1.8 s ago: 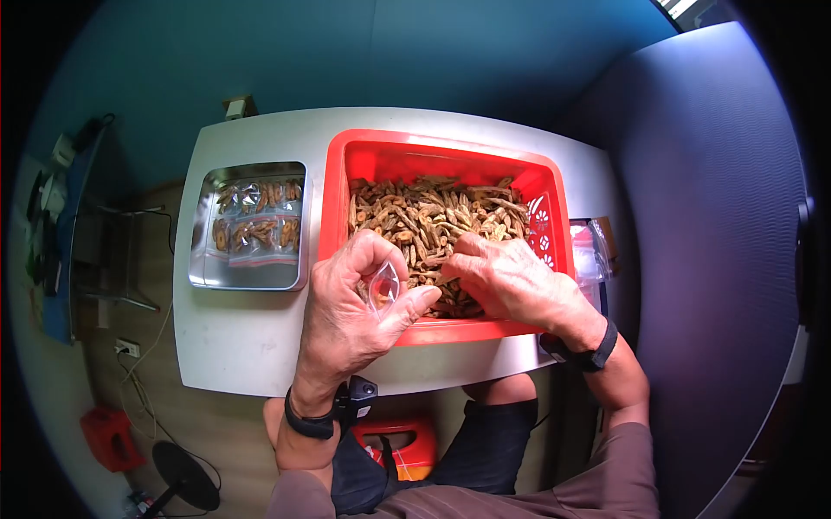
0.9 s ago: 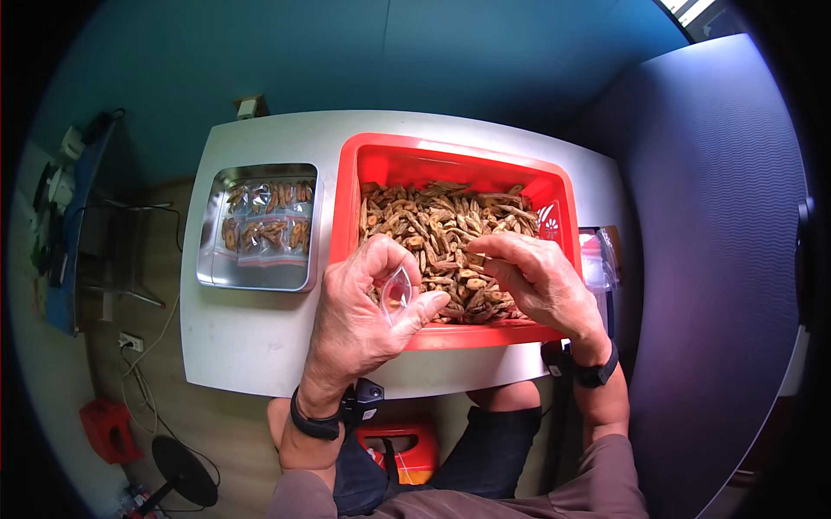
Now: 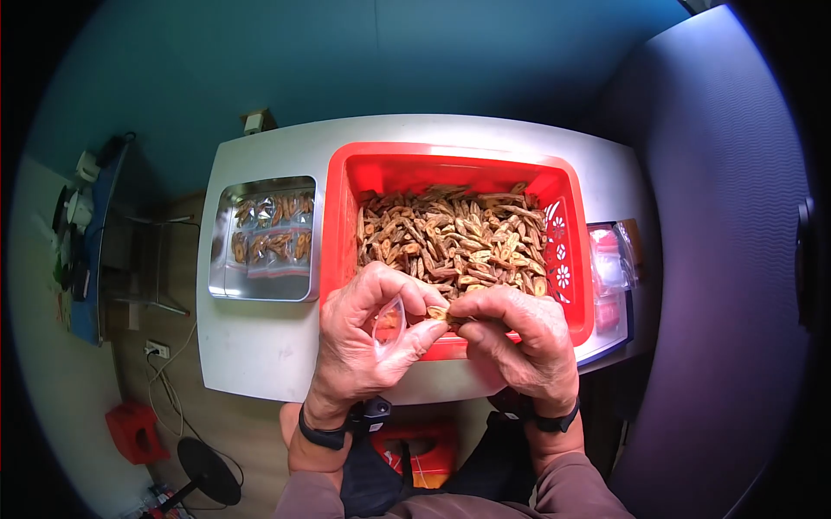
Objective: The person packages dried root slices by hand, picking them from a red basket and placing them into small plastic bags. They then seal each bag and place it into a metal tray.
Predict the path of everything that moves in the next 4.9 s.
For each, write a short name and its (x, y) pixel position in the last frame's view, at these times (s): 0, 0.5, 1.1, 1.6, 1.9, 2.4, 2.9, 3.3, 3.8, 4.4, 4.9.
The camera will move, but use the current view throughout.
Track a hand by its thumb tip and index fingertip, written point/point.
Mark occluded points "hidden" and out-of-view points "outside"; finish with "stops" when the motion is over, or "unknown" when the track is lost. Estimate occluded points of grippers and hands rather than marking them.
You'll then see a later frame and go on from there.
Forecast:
small clear zip bag: (388, 323) (386, 325) (407, 331) (405, 328) (399, 325) (409, 328) (414, 325) (426, 324) (438, 331) (439, 334) (453, 336)
first bunch of dried root slices: (441, 314) (447, 314) (455, 316) (454, 316) (447, 320) (452, 317) (462, 314) (469, 326) (457, 326) (438, 327) (446, 330)
left hand: (443, 326)/(417, 310) (439, 319)/(412, 307) (446, 327)/(438, 305) (444, 327)/(437, 307) (444, 330)/(433, 312) (451, 328)/(444, 310) (452, 331)/(433, 315) (446, 337)/(428, 320) (439, 327)/(432, 315) (445, 330)/(437, 315) (448, 333)/(456, 317)
right hand: (460, 338)/(459, 309) (462, 324)/(466, 301) (468, 326)/(479, 311) (467, 326)/(479, 300) (475, 325)/(478, 307) (470, 328)/(480, 314) (479, 324)/(487, 306) (485, 335)/(498, 318) (478, 338)/(485, 327) (457, 335)/(470, 325) (461, 326)/(465, 298)

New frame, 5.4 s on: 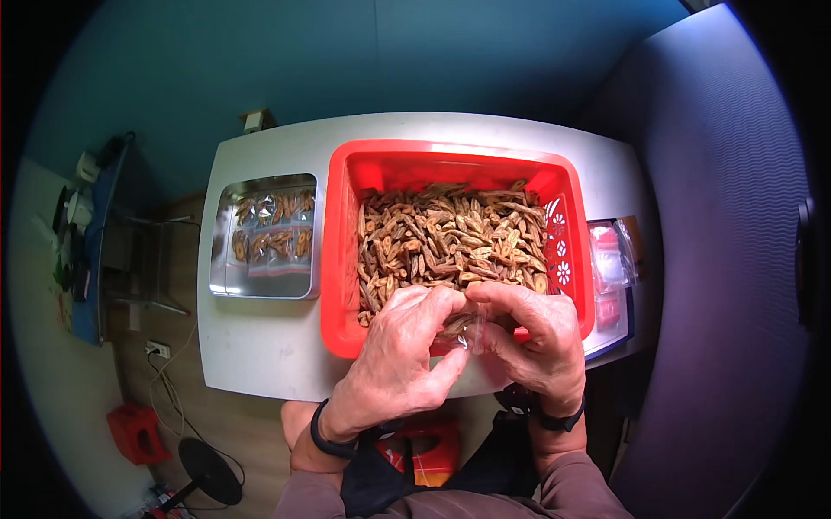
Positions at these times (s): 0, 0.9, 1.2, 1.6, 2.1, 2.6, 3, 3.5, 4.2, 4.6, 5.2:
small clear zip bag: (465, 332) (456, 336) (448, 346) (455, 345) (461, 343) (475, 339) (483, 333) (492, 335) (493, 334) (487, 334) (478, 340)
first bunch of dried root slices: (454, 328) (452, 334) (441, 343) (446, 345) (444, 345) (455, 334) (464, 330) (474, 335) (475, 325) (467, 325) (458, 330)
left hand: (453, 351)/(464, 307) (451, 340)/(462, 316) (446, 344)/(449, 334) (439, 352)/(442, 337) (444, 351)/(455, 342) (453, 352)/(482, 288) (471, 341)/(476, 290) (455, 351)/(477, 309) (467, 335)/(462, 329) (458, 339)/(456, 325) (450, 345)/(447, 340)
right hand: (478, 329)/(473, 288) (472, 338)/(469, 302) (475, 341)/(472, 319) (475, 344)/(481, 314) (476, 345)/(476, 306) (490, 326)/(494, 266) (506, 318)/(511, 260) (520, 318)/(516, 268) (518, 322)/(517, 267) (504, 327)/(508, 272) (487, 336)/(488, 328)

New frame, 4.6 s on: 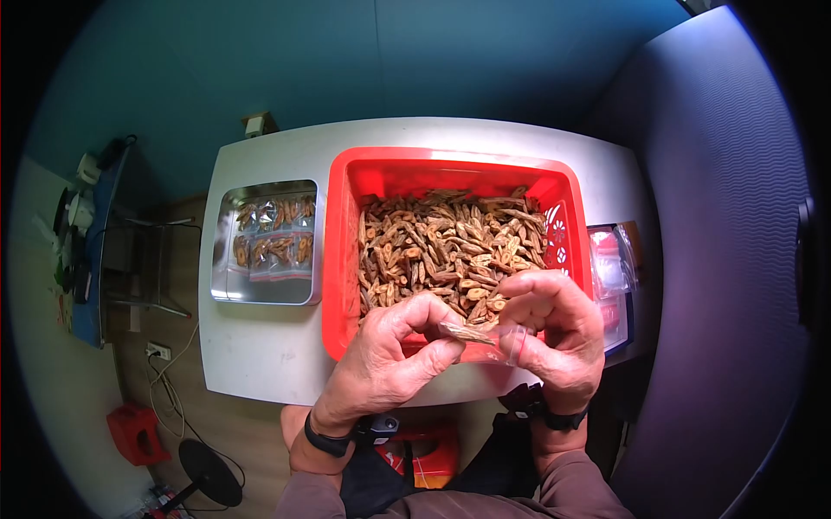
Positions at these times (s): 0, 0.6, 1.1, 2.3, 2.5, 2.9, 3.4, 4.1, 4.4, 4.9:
small clear zip bag: (486, 343) (477, 347) (478, 346) (475, 322) (395, 280) (399, 267) (392, 264) (394, 262) (401, 264) (424, 284)
first bunch of dried root slices: (466, 333) (458, 338) (471, 331) (450, 326) (368, 283) (372, 274) (366, 274) (369, 271) (376, 273) (402, 287)
left hand: (458, 347)/(456, 333) (450, 353)/(446, 347) (462, 334)/(454, 339) (443, 328)/(440, 345) (360, 288)/(383, 299) (355, 277)/(380, 293) (354, 277)/(371, 297) (355, 276)/(371, 296) (364, 277)/(379, 294) (386, 290)/(399, 305)
right hand: (503, 336)/(507, 281) (486, 344)/(487, 336) (489, 339)/(495, 336) (518, 324)/(517, 319) (527, 322)/(526, 314) (521, 324)/(521, 313) (489, 309)/(469, 294) (522, 285)/(508, 279) (526, 292)/(513, 277) (525, 284)/(526, 279)

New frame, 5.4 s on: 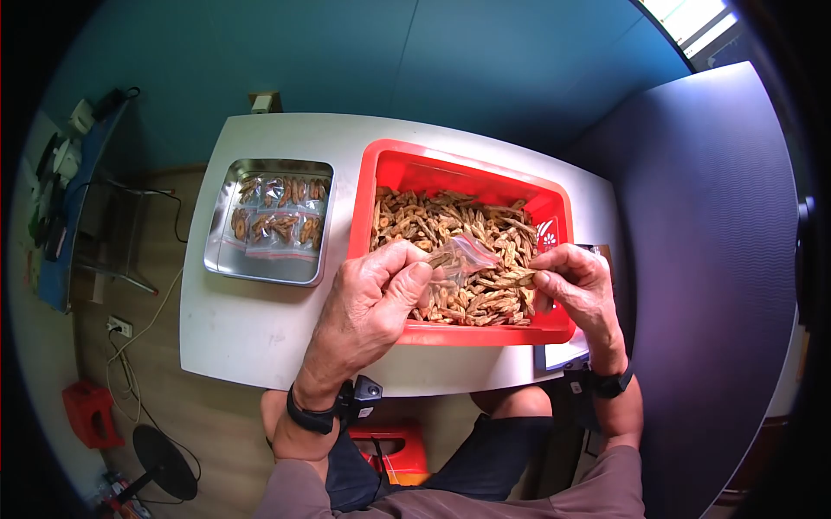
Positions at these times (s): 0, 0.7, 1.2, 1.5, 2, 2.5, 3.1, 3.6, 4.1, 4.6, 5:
small clear zip bag: (458, 261) (481, 258) (492, 266) (489, 269) (484, 263) (480, 260) (485, 268) (483, 274) (488, 277) (490, 281) (500, 298)
first bunch of dried root slices: (438, 259) (458, 266) (467, 275) (466, 275) (460, 271) (457, 268) (459, 273) (458, 282) (463, 279) (466, 281) (477, 299)
second bunch of dried root slices: (519, 278) (492, 295) (489, 301) (489, 298) (490, 297) (481, 288) (484, 296) (481, 308) (497, 304) (504, 307) (576, 289)
left hand: (430, 263)/(431, 281) (444, 256)/(472, 285) (455, 271)/(472, 291) (457, 276)/(472, 290) (453, 268)/(469, 290) (449, 267)/(471, 280) (449, 271)/(471, 286) (449, 278)/(467, 303) (456, 281)/(472, 299) (458, 281)/(472, 295) (471, 299)/(475, 311)
right hand: (536, 275)/(534, 266) (511, 308)/(520, 296) (495, 316)/(503, 288) (499, 311)/(506, 286) (502, 307)/(504, 290) (502, 297)/(503, 282) (496, 302)/(506, 282) (488, 313)/(495, 283) (491, 316)/(502, 289) (503, 317)/(509, 287) (572, 301)/(589, 273)

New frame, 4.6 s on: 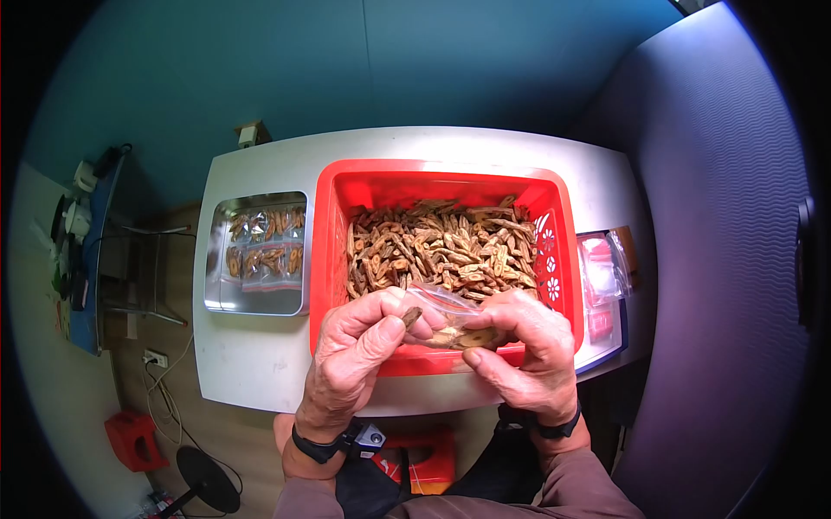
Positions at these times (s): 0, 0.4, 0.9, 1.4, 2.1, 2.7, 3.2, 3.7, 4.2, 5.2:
small clear zip bag: (440, 314) (462, 328) (464, 330) (469, 338) (470, 351) (462, 363) (460, 361) (455, 352) (451, 351) (467, 339)
first bunch of dried root slices: (410, 317) (433, 331) (440, 338) (445, 341) (449, 346) hidden hidden hidden hidden (450, 338)
second bunch of dried root slices: (467, 337) (558, 309) (521, 327) (505, 338) (490, 350) (487, 362) (479, 362) (477, 356) (461, 359) (480, 338)
left hand: (398, 319)/(422, 331) (420, 335)/(437, 344) (429, 338)/(432, 355) (435, 344)/(439, 356) (444, 351)/(447, 351) (458, 369)/(465, 352) (458, 353)/(466, 344) (448, 342)/(458, 334) (443, 339)/(456, 337) (438, 338)/(454, 322)
right hand: (471, 348)/(471, 316) (554, 325)/(575, 289) (523, 344)/(530, 307) (508, 352)/(508, 314) (501, 357)/(494, 329) (502, 371)/(487, 346) (489, 369)/(471, 348) (473, 368)/(486, 340) (457, 370)/(464, 350) (507, 343)/(519, 334)

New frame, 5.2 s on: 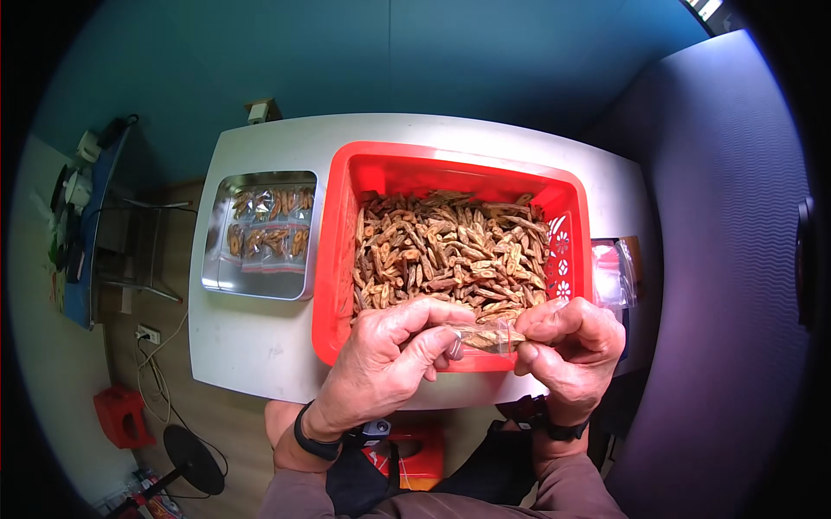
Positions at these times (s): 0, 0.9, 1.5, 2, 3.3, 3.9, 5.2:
small clear zip bag: (480, 339) (472, 342) (470, 351) (481, 348) (463, 323) (444, 323) (455, 322)
first bunch of dried root slices: (462, 336) (448, 334) (450, 337) (458, 333) (437, 313) (419, 312) (435, 313)
second bunch of dried root slices: (493, 339) (481, 342) (479, 351) (491, 347) (472, 328) (453, 327) (462, 327)
left hand: (451, 335)/(467, 319) (454, 351)/(466, 316) (453, 350)/(468, 316) (460, 350)/(455, 274) (434, 332)/(439, 270) (439, 315)/(440, 265) (454, 335)/(454, 291)
right hand: (520, 345)/(534, 337) (502, 354)/(494, 323) (493, 364)/(496, 341) (519, 346)/(516, 336) (509, 329)/(518, 320) (489, 339)/(501, 323) (494, 334)/(508, 321)

